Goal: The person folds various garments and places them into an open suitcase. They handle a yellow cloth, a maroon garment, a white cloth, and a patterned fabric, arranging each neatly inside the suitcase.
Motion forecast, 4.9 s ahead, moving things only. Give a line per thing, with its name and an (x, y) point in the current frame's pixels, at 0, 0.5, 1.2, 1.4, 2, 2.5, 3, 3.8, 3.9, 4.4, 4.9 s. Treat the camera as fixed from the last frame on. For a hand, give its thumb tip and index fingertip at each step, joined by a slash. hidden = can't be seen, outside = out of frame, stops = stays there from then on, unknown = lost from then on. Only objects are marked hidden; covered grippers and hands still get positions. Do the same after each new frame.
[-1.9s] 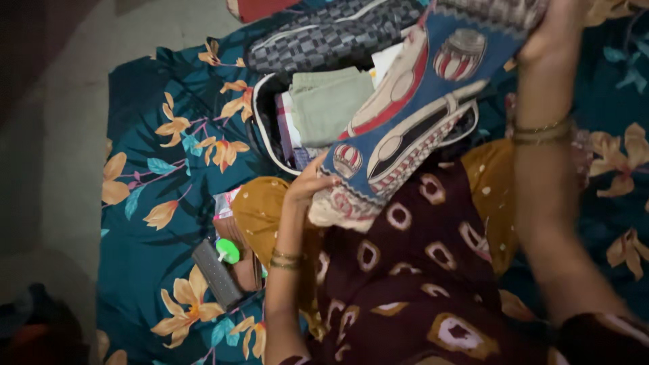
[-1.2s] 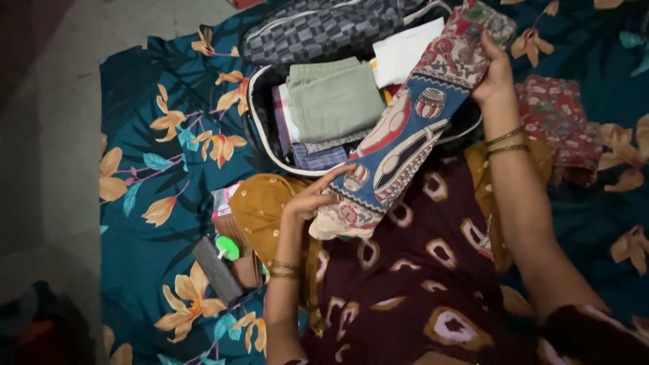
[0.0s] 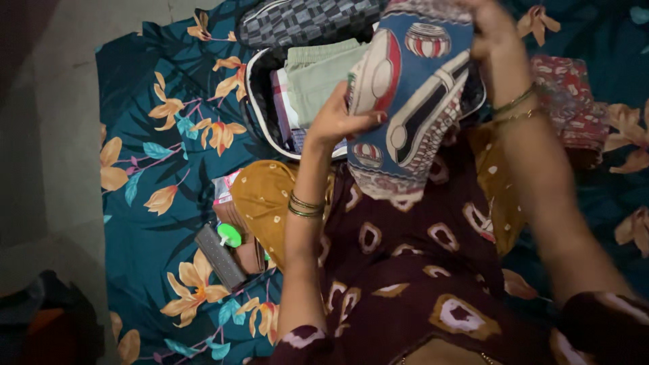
blue and cream drum-print cloth: (411, 91) (427, 176) (434, 241) (428, 158) (408, 100) (388, 119) (386, 112) (386, 117) (384, 110) (400, 72) (411, 102)
left hand: (379, 119)/(379, 92) (394, 217)/(403, 201) (403, 273)/(409, 260) (403, 186)/(398, 164) (391, 83)/(390, 70) (352, 76)/(337, 79) (375, 134)/(356, 98) (368, 121)/(360, 95) (367, 117)/(355, 93) (313, 93)/(330, 74) (375, 123)/(367, 116)
right hand: (460, 3)/outside (431, 101)/(404, 89) (445, 219)/(408, 212) (476, 146)/(433, 123) (431, 142)/(412, 95) (405, 124)/(392, 106) (403, 122)/(391, 101) (403, 116)/(392, 100) (408, 109)/(394, 95) (428, 84)/(403, 57) (426, 102)/(402, 85)

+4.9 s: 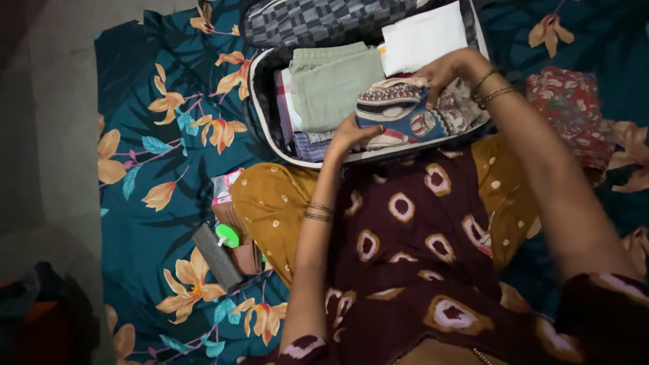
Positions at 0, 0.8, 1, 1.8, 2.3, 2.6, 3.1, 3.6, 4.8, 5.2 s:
blue and cream drum-print cloth: (418, 109) (415, 122) (410, 125) (420, 119) (425, 118) (422, 116) (419, 124) (420, 122) (418, 125) (425, 119)
left hand: (381, 129)/(373, 120) (384, 120)/(382, 123) (380, 110)/(380, 120) (389, 144)/(394, 112) (392, 113)/(390, 95) (399, 115)/(386, 109) (385, 121)/(387, 118) (386, 118)/(388, 114) (388, 116)/(390, 110) (389, 114)/(390, 107)
right hand: (433, 109)/(410, 90) (432, 124)/(420, 117) (430, 129)/(426, 120) (449, 132)/(427, 102) (448, 119)/(436, 98) (427, 109)/(423, 90) (431, 122)/(438, 113) (413, 100)/(411, 93) (418, 126)/(427, 122) (434, 98)/(437, 86)

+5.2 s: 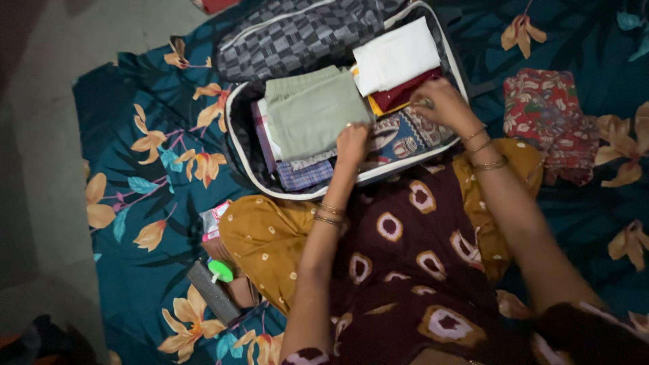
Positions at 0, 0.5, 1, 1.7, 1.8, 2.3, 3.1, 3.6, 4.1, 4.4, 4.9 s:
red floral garment: (549, 122) (549, 122) (549, 122) (559, 110) (574, 107) (547, 115) (560, 115) (603, 85) (489, 56) (379, 119) (361, 132)
left hand: (369, 134)/(369, 127) (381, 164)/(382, 131) (384, 162)/(384, 128) (505, 77)/(507, 48) (552, 77)/(548, 45) (525, 98)/(510, 105) (531, 102)/(522, 97) (574, 68)/(564, 53) (416, 57)/(407, 34) (337, 124)/(336, 113) (327, 138)/(333, 128)
right hand: (412, 114)/(413, 101) (429, 149)/(412, 120) (426, 129)/(417, 108) (593, 100)/(596, 96) (594, 106)/(599, 109) (567, 135)/(600, 123) (585, 130)/(588, 124) (613, 115)/(631, 96) (522, 59)/(519, 17) (416, 114)/(408, 84) (402, 113)/(393, 108)

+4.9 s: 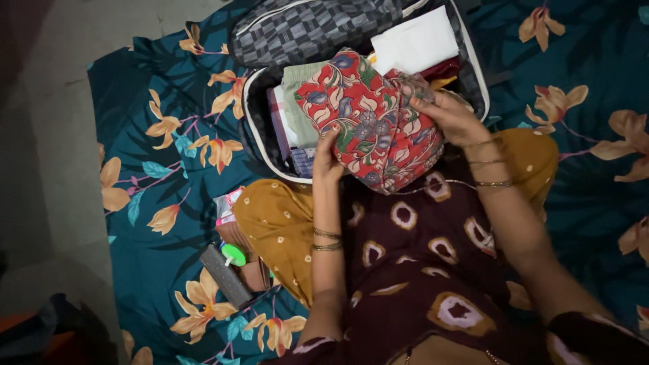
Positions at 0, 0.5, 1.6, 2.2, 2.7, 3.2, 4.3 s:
red floral garment: (371, 122) (385, 120) (396, 106) (396, 108) (394, 110) (402, 115) (393, 107)
left hand: (336, 128)/(341, 118) (344, 121)/(352, 115) (322, 128)/(362, 128) (347, 152)/(344, 129) (325, 18)/(316, 16) (400, 35)/(403, 24) (348, 86)/(332, 71)
right hand: (414, 103)/(404, 99) (409, 112)/(415, 91) (423, 39)/(426, 24) (422, 86)/(413, 67) (414, 81)/(416, 56) (407, 54)/(406, 39) (427, 73)/(425, 62)

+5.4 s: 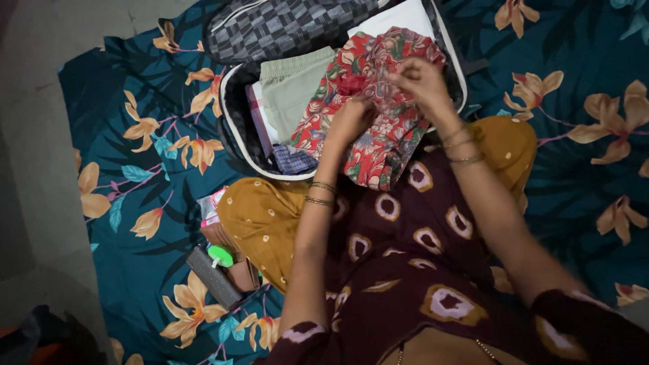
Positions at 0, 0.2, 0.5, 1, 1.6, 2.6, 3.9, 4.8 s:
red floral garment: (373, 104) (372, 106) (371, 106) (369, 106) (372, 113) (373, 125) (380, 116) (384, 96)
left hand: (376, 113)/(372, 111) (376, 116)/(375, 111) (380, 113)/(378, 92) (382, 121)/(383, 107) (303, 128)/(306, 114) (304, 163)/(295, 140) (318, 146)/(292, 138) (315, 136)/(302, 130)
right hand: (392, 79)/(398, 77) (369, 81)/(374, 78) (374, 79)/(375, 76) (398, 69)/(407, 31) (365, 147)/(372, 121) (371, 178)/(363, 172) (333, 199)/(338, 156) (371, 131)/(364, 115)

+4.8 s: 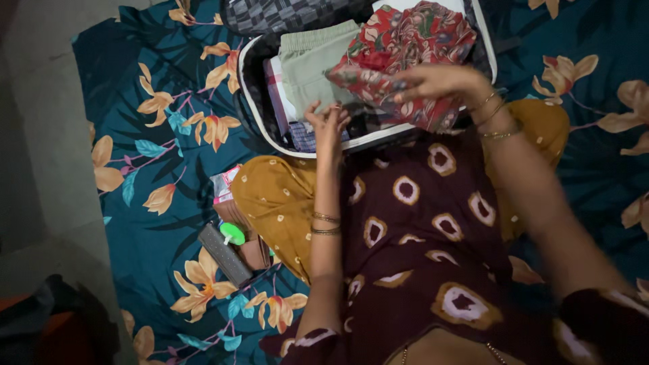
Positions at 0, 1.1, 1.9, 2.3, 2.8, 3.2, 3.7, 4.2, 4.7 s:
red floral garment: (411, 66) (404, 51) (406, 64) (396, 61) (392, 60) (405, 54) (419, 64) (427, 87) (427, 90)
left hand: (334, 109)/(320, 103) (354, 81)/(374, 78) (397, 79)/(404, 70) (389, 84)/(390, 70) (358, 91)/(375, 80) (357, 90)/(304, 77) (370, 104)/(358, 49) (374, 140)/(394, 111) (367, 138)/(384, 112)
right hand: (396, 103)/(388, 87) (376, 112)/(381, 57) (434, 64)/(411, 38) (422, 48)/(405, 8) (419, 48)/(412, 44) (425, 44)/(426, 33) (432, 38)/(410, 30) (439, 121)/(415, 103) (473, 125)/(464, 53)

